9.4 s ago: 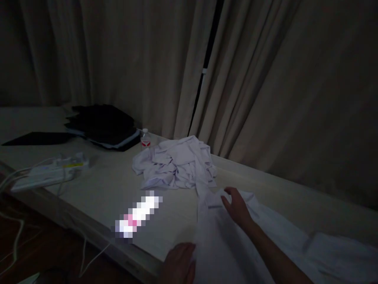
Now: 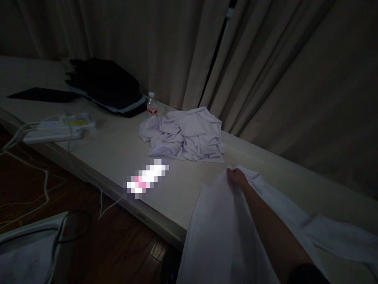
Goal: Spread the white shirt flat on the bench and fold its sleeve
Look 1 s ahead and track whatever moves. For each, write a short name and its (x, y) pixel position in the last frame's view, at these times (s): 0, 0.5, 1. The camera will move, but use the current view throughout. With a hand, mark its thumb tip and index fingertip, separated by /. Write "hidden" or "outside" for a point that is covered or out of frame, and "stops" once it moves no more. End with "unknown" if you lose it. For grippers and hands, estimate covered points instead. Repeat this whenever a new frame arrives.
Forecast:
white button-up shirt: (242, 245) (238, 228) (234, 223)
right hand: (228, 169)/(231, 174) (229, 163)/(229, 165) (227, 167)/(223, 165)

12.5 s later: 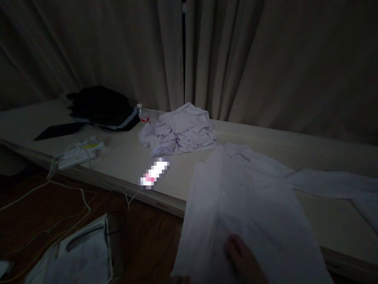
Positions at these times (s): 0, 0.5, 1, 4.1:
white button-up shirt: (245, 217) (255, 236) stops
right hand: (228, 240)/(227, 246) outside outside outside

